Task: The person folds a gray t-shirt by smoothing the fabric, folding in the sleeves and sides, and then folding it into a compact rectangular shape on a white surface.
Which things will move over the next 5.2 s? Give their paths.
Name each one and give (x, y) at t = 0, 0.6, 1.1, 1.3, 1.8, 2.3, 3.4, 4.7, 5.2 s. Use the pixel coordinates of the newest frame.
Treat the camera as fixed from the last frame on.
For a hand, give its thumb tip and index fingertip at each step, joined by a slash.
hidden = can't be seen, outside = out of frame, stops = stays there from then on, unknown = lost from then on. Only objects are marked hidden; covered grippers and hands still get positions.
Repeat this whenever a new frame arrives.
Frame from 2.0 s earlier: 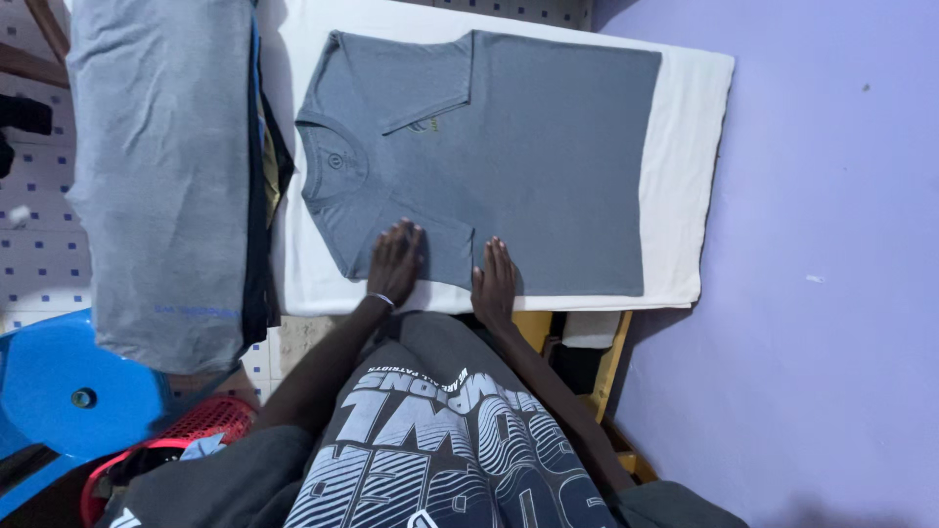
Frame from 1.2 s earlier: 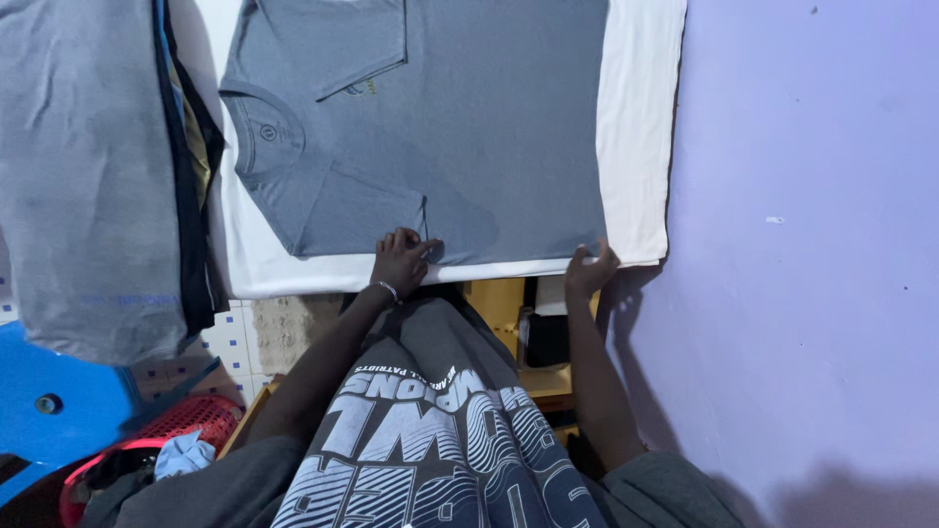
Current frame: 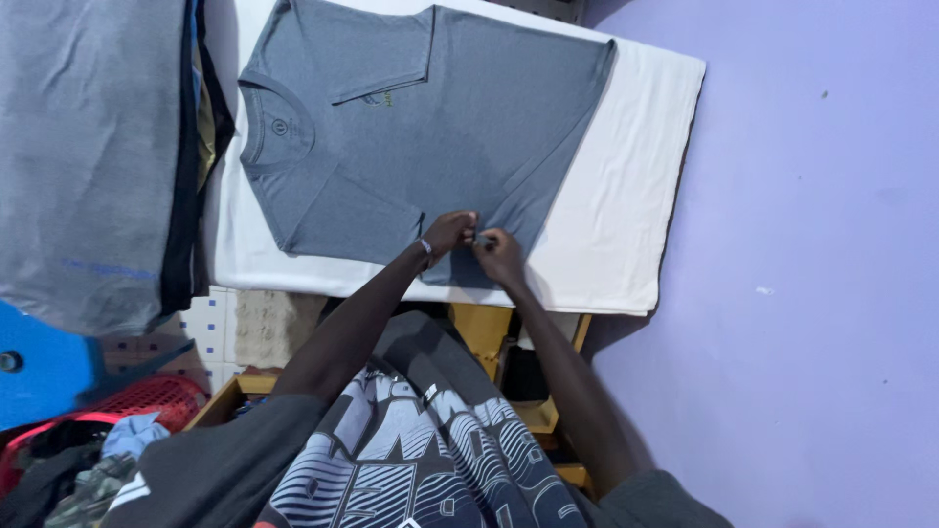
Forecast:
gray t-shirt: (418, 139) (424, 112) (428, 107) (426, 106) (434, 95) (402, 73) (316, 69) (326, 62) (335, 67)
left hand: (473, 215)/(478, 223) (487, 199)/(478, 184) (488, 196)/(486, 177) (489, 194)/(487, 177) (491, 189)/(487, 173) (431, 196)/(425, 190) (227, 172)/(237, 175) (317, 189)/(313, 208) (421, 207)/(425, 223)
right hand: (475, 246)/(483, 237) (598, 59)/(608, 66) (645, 4)/outside (640, 8)/(632, 3) outside outside outside outside outside

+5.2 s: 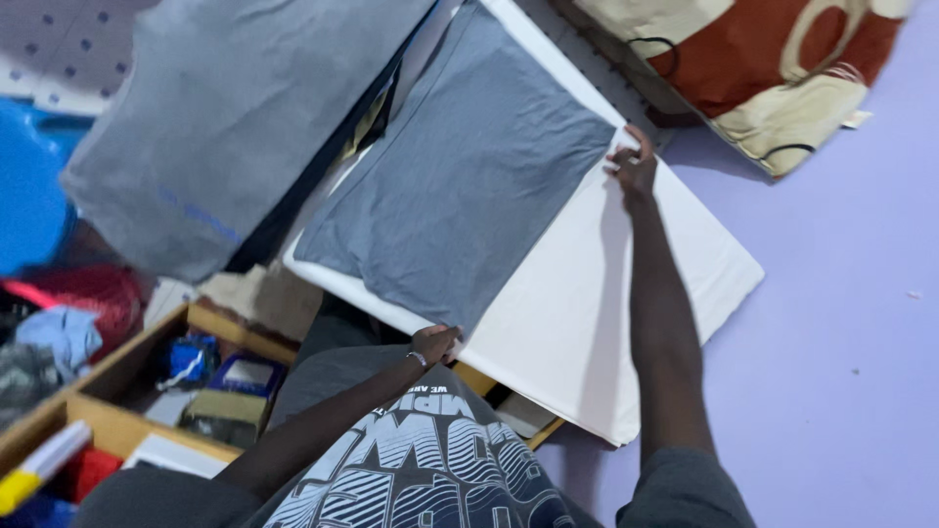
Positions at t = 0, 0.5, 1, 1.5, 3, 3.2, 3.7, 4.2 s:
gray t-shirt: (458, 173) (447, 187) (450, 190) (486, 210) (469, 219) (453, 208) stops
left hand: (461, 327)/(456, 339) (461, 340)/(458, 346) (463, 351)/(452, 364) (488, 369)/(476, 376) (419, 323)/(442, 293) (415, 324)/(438, 289) (381, 282)/(394, 245) (336, 277)/(336, 235)
right hand: (614, 151)/(621, 130) (605, 147)/(607, 143) (621, 142)/(629, 145) (642, 173)/(646, 170) (479, 354)/(484, 360) (477, 335)/(491, 330) (444, 311)/(475, 299) (453, 343)/(486, 335)

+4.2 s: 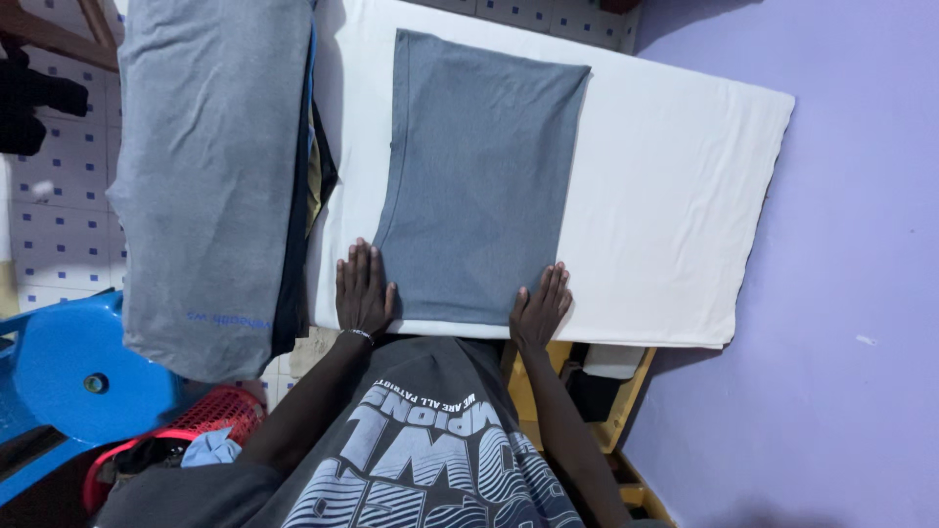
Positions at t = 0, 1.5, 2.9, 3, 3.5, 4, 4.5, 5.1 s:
left hand: (391, 283)/(370, 248) outside outside (422, 42)/outside (412, 46)/outside (448, 148)/(440, 100) (434, 249)/(436, 209) (413, 291)/(411, 250)
right hand: (524, 288)/(551, 266) (501, 43)/(532, 11) (530, 44)/(564, 15) (507, 67)/(539, 36) (511, 110)/(543, 81) (489, 158)/(513, 130) (487, 238)/(511, 213) (492, 292)/(522, 269)

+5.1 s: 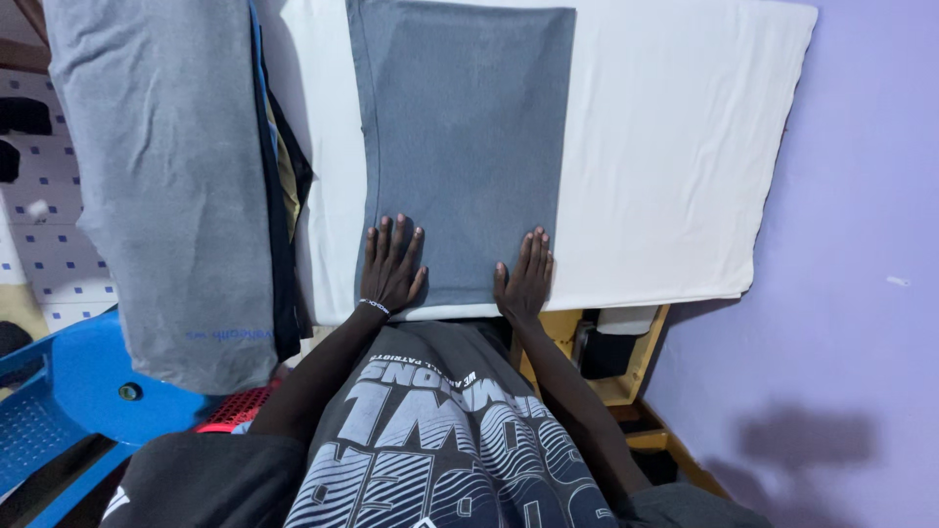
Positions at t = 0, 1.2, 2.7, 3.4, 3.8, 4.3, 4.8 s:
gray t-shirt: (462, 154) (462, 154) (466, 136) (481, 130) (479, 119) (486, 105) (489, 111)
left hand: (423, 268)/(416, 227) (399, 327)/(401, 294) (523, 295)/(528, 267) (556, 274)/(582, 245) (569, 271)/(584, 242) (576, 245)/(593, 212) (577, 240)/(600, 203)
right hand: (502, 263)/(531, 236) (535, 345)/(561, 323) (550, 286)/(555, 281) (569, 280)/(566, 284) (591, 156)/(582, 159) (598, 2)/outside outside

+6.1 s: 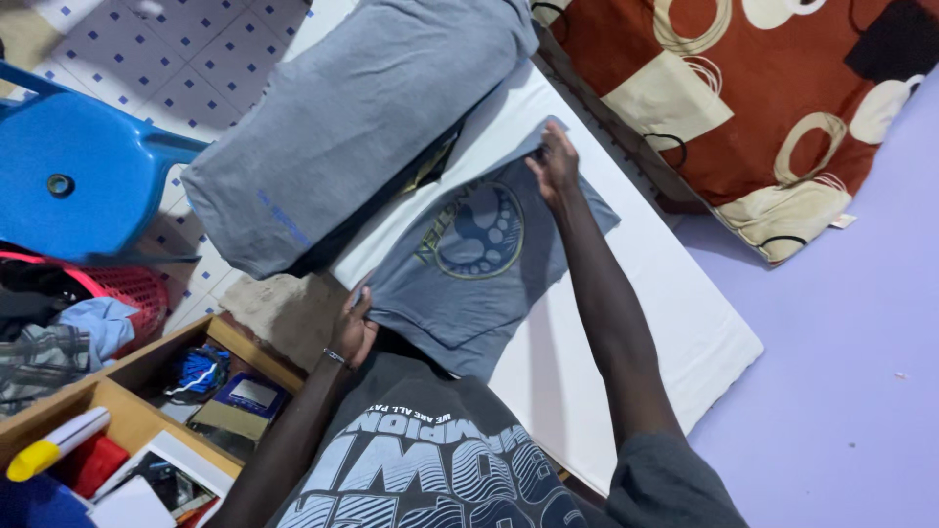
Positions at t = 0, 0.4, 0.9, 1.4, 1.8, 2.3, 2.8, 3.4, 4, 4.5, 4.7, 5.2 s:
gray t-shirt: (481, 257) (478, 258) (501, 258) (502, 265) (497, 262) (500, 268) (494, 261) (480, 270) (468, 281) (467, 277) (465, 274) (467, 255)
left hand: (366, 288)/(377, 271) (359, 283)/(361, 278) (432, 367)/(439, 358) (453, 385)/(453, 378) (453, 394)/(453, 386) (414, 312)/(408, 300) (408, 335)/(397, 326) (383, 344)/(377, 344) (377, 344)/(369, 351) (404, 316)/(425, 299) (413, 314)/(437, 292) (415, 319)/(441, 285)
right hand: (549, 133)/(548, 125) (536, 134)/(537, 125) (582, 182)/(587, 166) (592, 212)/(597, 198) (585, 219)/(597, 210) (482, 347)/(501, 348) (447, 364)/(468, 368) (432, 380)/(429, 387) (431, 388)/(433, 391) (432, 365)/(443, 374) (430, 367)/(439, 374) (438, 364)/(454, 358)

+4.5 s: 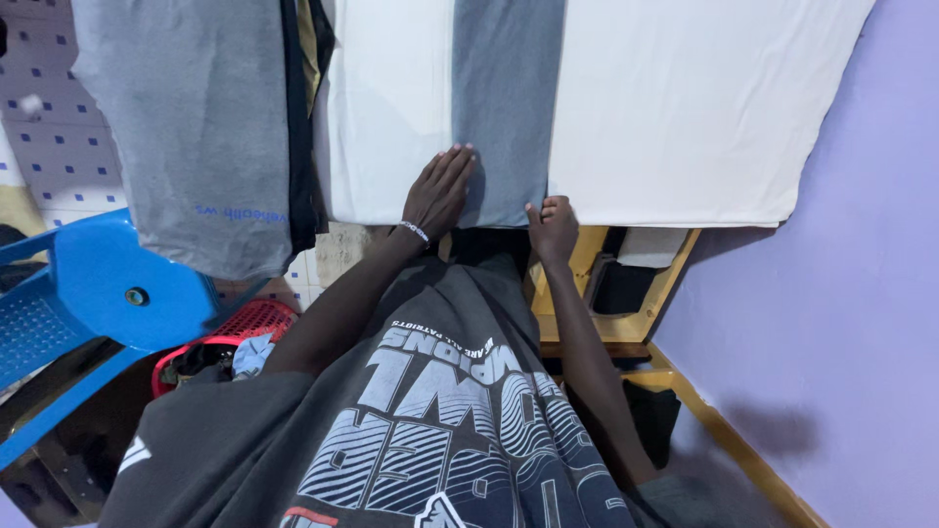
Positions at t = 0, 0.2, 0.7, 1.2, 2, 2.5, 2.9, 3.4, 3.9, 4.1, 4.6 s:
gray t-shirt: (506, 88) (501, 86) (489, 63) (489, 63) (489, 63) (484, 30) outside stops
left hand: (464, 185)/(471, 154) (471, 177)/(478, 138) (477, 180)/(476, 127) (484, 102)/(483, 48) outside outside outside outside outside outside outside
right hand: (528, 206)/(545, 207) (528, 208)/(542, 208) (532, 204)/(543, 188) (486, 117)/(505, 79) (480, 6)/outside outside outside outside outside outside outside

